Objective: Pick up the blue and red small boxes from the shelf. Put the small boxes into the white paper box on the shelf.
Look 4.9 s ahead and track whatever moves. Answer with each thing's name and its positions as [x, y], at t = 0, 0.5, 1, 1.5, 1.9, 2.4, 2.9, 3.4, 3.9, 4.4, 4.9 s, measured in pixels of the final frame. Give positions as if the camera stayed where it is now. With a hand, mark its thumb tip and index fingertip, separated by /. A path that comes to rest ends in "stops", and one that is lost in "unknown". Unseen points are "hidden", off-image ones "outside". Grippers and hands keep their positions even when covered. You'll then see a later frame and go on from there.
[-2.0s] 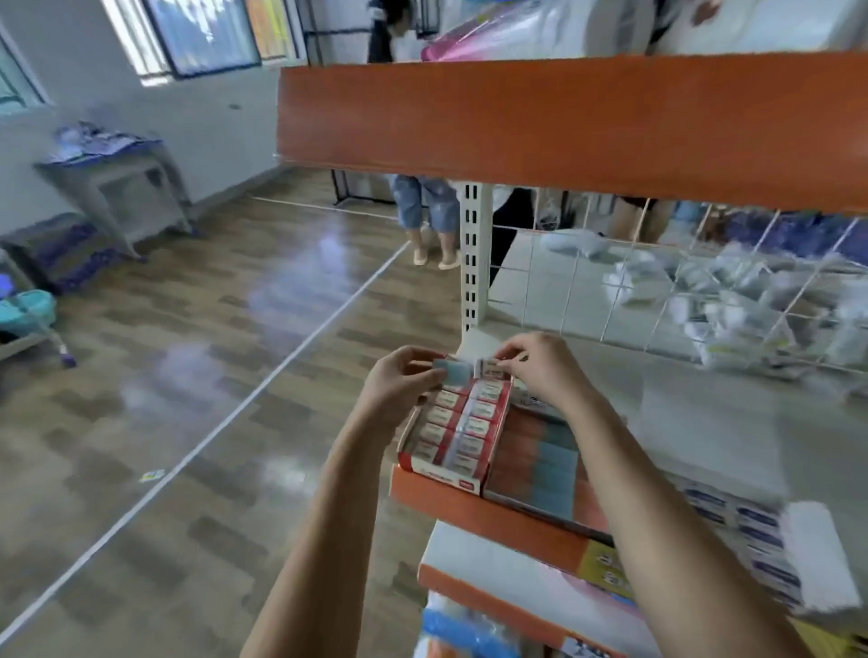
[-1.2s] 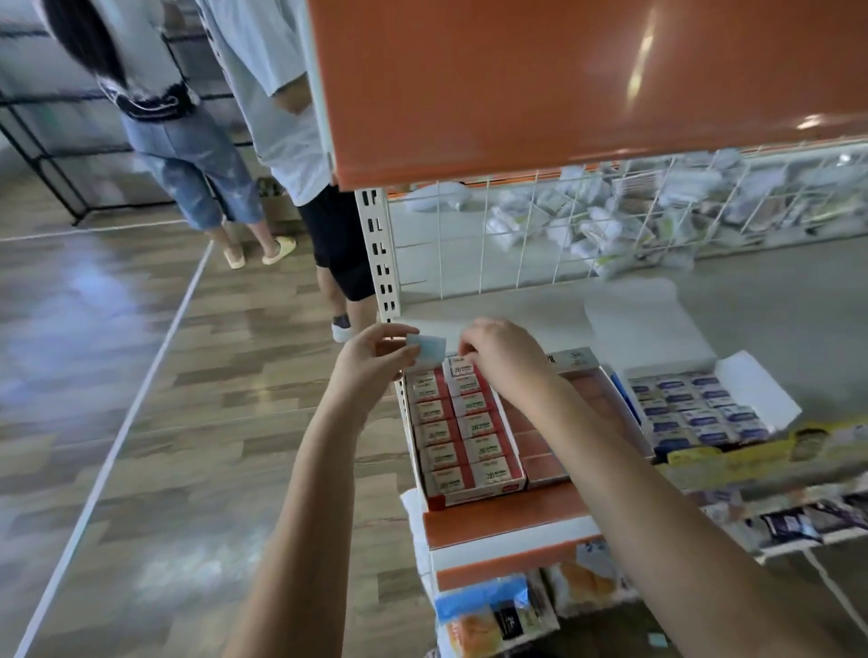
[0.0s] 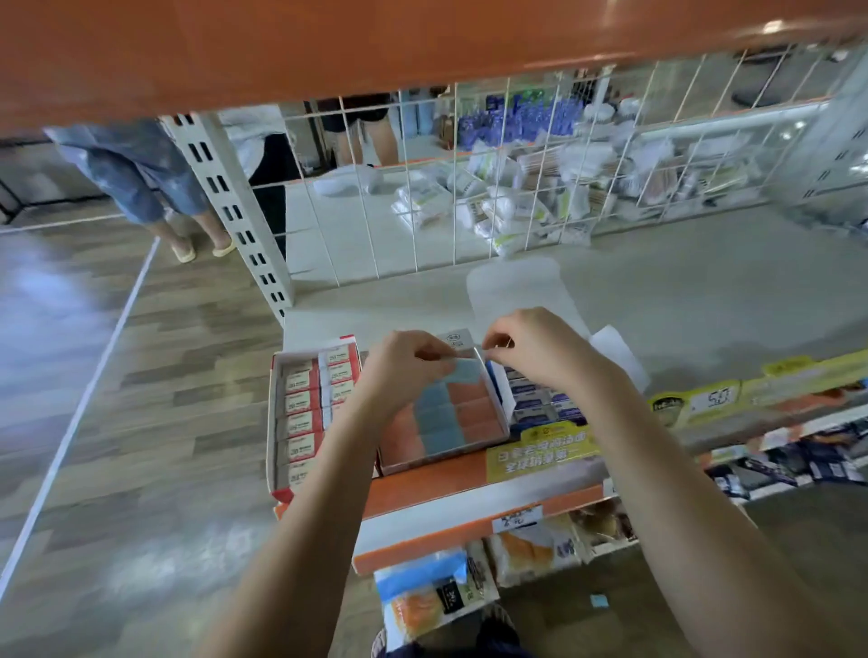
light blue eraser: [462, 369] [484, 423] [484, 428] [484, 428] hidden hidden hidden hidden hidden hidden hidden
blue and white boxed eraser: hidden hidden hidden hidden hidden hidden hidden hidden outside outside [667, 502]
blue and white boxed eraser: hidden hidden hidden hidden hidden hidden hidden outside outside outside [695, 462]
left hand: [454, 362]/[458, 353] [479, 414]/[472, 409] [480, 412]/[487, 410] [475, 371]/[474, 372] [725, 314]/[716, 282] outside outside outside outside outside [664, 482]/[647, 495]
right hand: [486, 346]/[483, 345] [487, 348]/[482, 349] [493, 347]/[485, 347] [491, 346]/[488, 328] [738, 305]/[743, 267] outside outside outside outside outside [715, 478]/[675, 463]

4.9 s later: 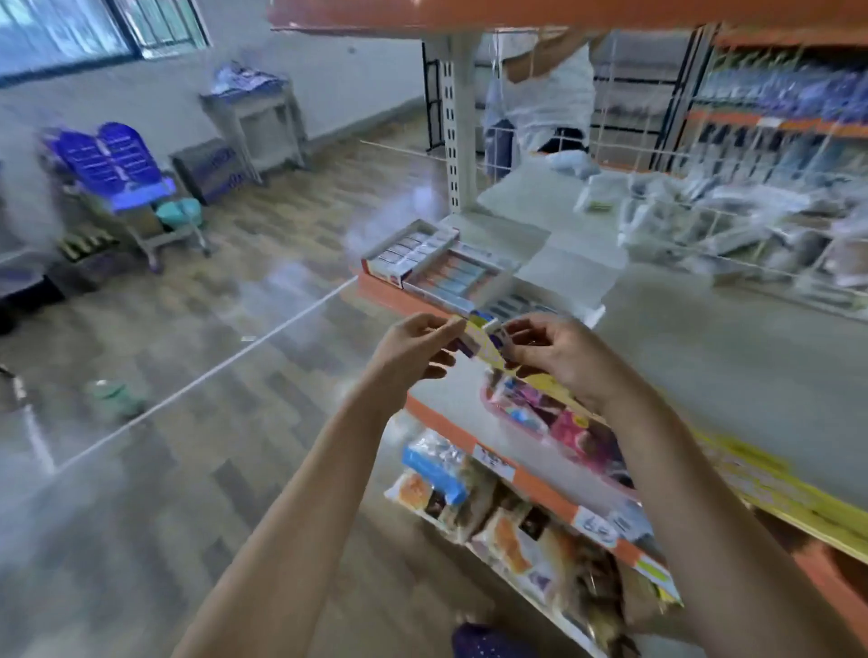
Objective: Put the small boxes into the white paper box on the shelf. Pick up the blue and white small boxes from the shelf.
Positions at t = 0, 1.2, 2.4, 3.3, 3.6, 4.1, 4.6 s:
blue and white boxed eraser: [465, 342] [514, 274] hidden hidden hidden hidden hidden
blue and white boxed eraser: [499, 338] [547, 293] hidden hidden hidden hidden hidden
left hand: [464, 320]/[459, 331] [526, 268]/[535, 271] [681, 295]/[699, 293] outside outside outside outside
right hand: [497, 348]/[493, 336] [544, 305]/[545, 303] [675, 317]/[690, 312] outside outside outside outside

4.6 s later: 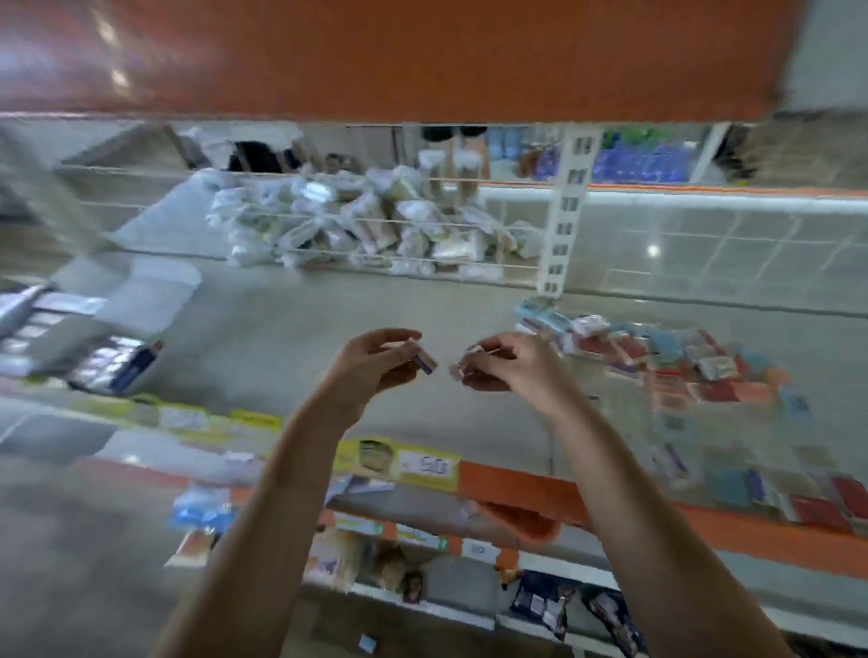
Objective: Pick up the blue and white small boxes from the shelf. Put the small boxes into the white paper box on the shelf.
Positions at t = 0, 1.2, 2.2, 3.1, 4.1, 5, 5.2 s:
blue and white boxed eraser: [422, 358] [42, 311] [105, 335] [110, 337] hidden hidden hidden
blue and white boxed eraser: [468, 361] [98, 318] [141, 346] [141, 346] hidden hidden hidden
blue and white boxed eraser: hidden hidden hidden hidden hidden [624, 385] [576, 369]
light blue eraser: hidden hidden hidden hidden hidden [662, 403] [609, 382]
left hand: [413, 345]/[421, 338] [34, 306]/[29, 303] [102, 321]/[109, 323] [100, 317]/[118, 320] [524, 440]/[543, 407] [626, 403]/[623, 382] [576, 372]/[569, 374]
right hand: [466, 359]/[467, 358] [85, 309]/[93, 310] [134, 320]/[148, 316] [134, 317]/[147, 311] [568, 468]/[613, 435] [639, 403]/[669, 377] [598, 381]/[596, 375]

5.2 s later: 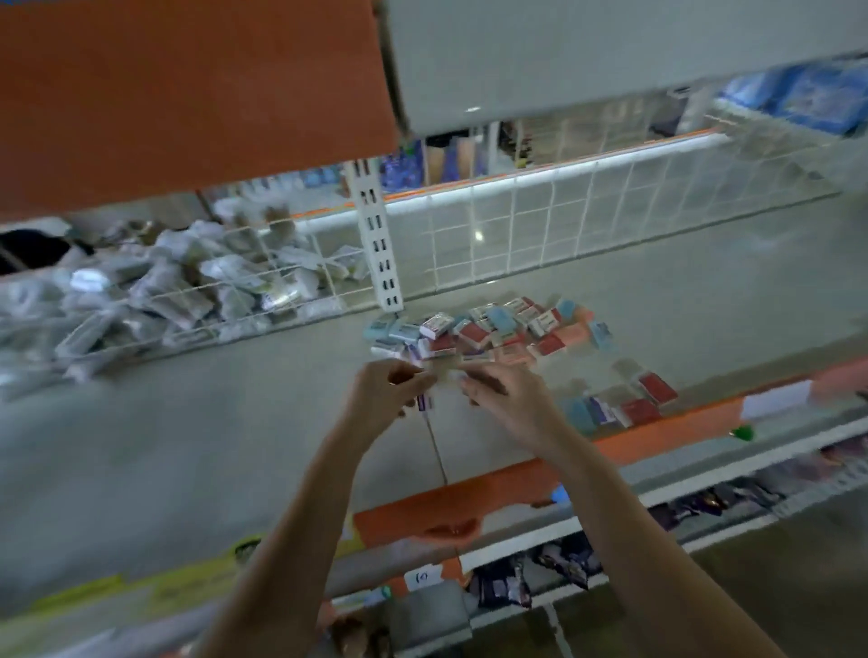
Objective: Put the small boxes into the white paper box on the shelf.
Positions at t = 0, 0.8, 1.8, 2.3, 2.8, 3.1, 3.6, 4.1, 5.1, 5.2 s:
blue and white boxed eraser: [431, 373] outside outside outside outside outside outside outside outside outside
light blue eraser: [458, 376] outside outside outside outside outside outside hidden hidden hidden
left hand: [432, 377]/[428, 380] outside outside outside outside outside outside outside outside outside
right hand: [449, 379]/[448, 373] outside outside outside outside outside outside outside outside outside

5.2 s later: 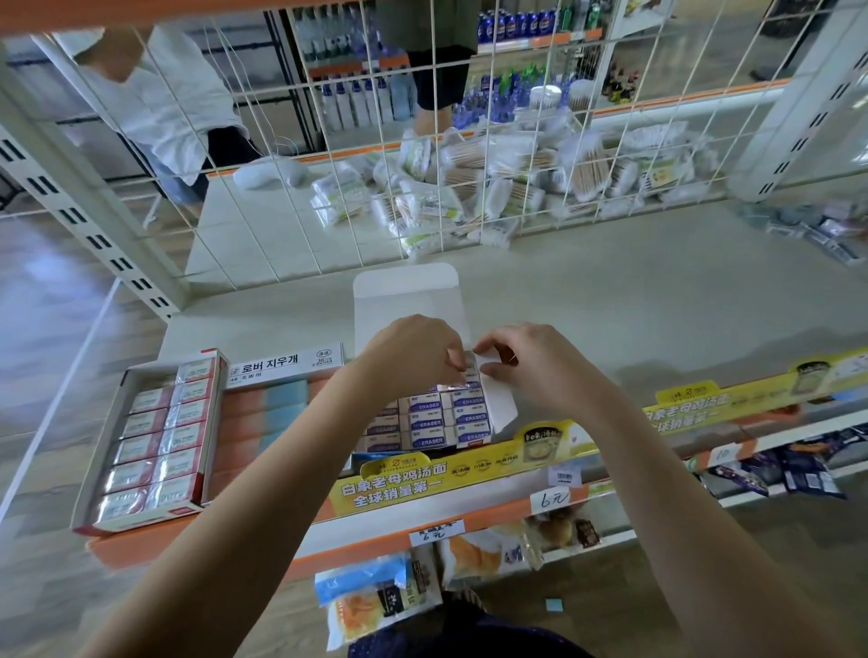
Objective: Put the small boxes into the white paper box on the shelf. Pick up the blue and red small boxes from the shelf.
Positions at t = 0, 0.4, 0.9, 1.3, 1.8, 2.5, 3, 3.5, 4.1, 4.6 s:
orange eraser: hidden hidden hidden hidden hidden hidden hidden hidden outside [680, 422]
red and white boxed eraser: hidden hidden hidden hidden hidden hidden hidden outside outside [731, 381]
left hand: [465, 369]/[464, 363] [461, 358]/[468, 354] [466, 354]/[459, 359] [467, 361]/[466, 364] [476, 330]/[472, 324] outside outside outside outside [674, 456]/[677, 422]
right hand: [481, 362]/[472, 345] [484, 354]/[472, 344] [489, 357]/[473, 338] [490, 355]/[474, 340] [494, 331]/[482, 319] outside outside outside outside [710, 400]/[702, 361]

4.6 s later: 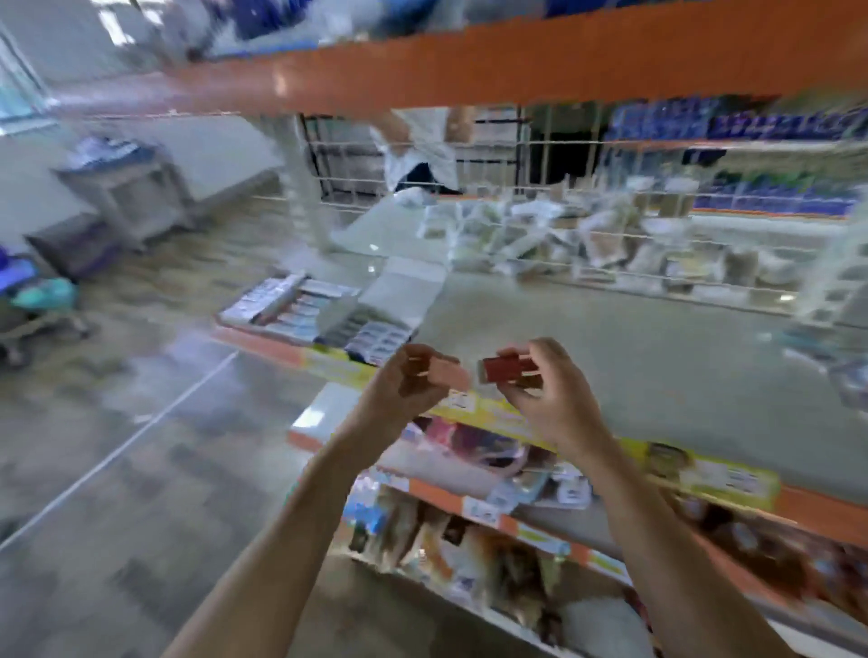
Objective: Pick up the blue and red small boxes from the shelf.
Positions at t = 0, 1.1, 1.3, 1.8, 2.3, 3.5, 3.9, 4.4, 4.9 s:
orange eraser: [449, 374] [247, 263] [240, 261] [239, 259] [234, 266] [252, 264] [314, 294] [331, 310] [333, 316]
red and white boxed eraser: [499, 369] [284, 267] [285, 273] [282, 276] [285, 275] [291, 275] [280, 274] stops
left hand: [440, 398]/[438, 366] [244, 273]/[245, 253] [238, 268]/[242, 250] [236, 267]/[240, 251] [230, 272]/[237, 259] [249, 269]/[257, 257] [310, 295]/[322, 284] [327, 315]/[339, 300] [332, 314]/[341, 313]
right hand: [502, 391]/[502, 357] [273, 254]/[280, 263] [277, 258]/[285, 268] [271, 263]/[281, 264] [280, 272]/[282, 264] [285, 268]/[292, 262] [342, 297]/[358, 288] [345, 301]/[360, 293] [346, 304]/[360, 299]

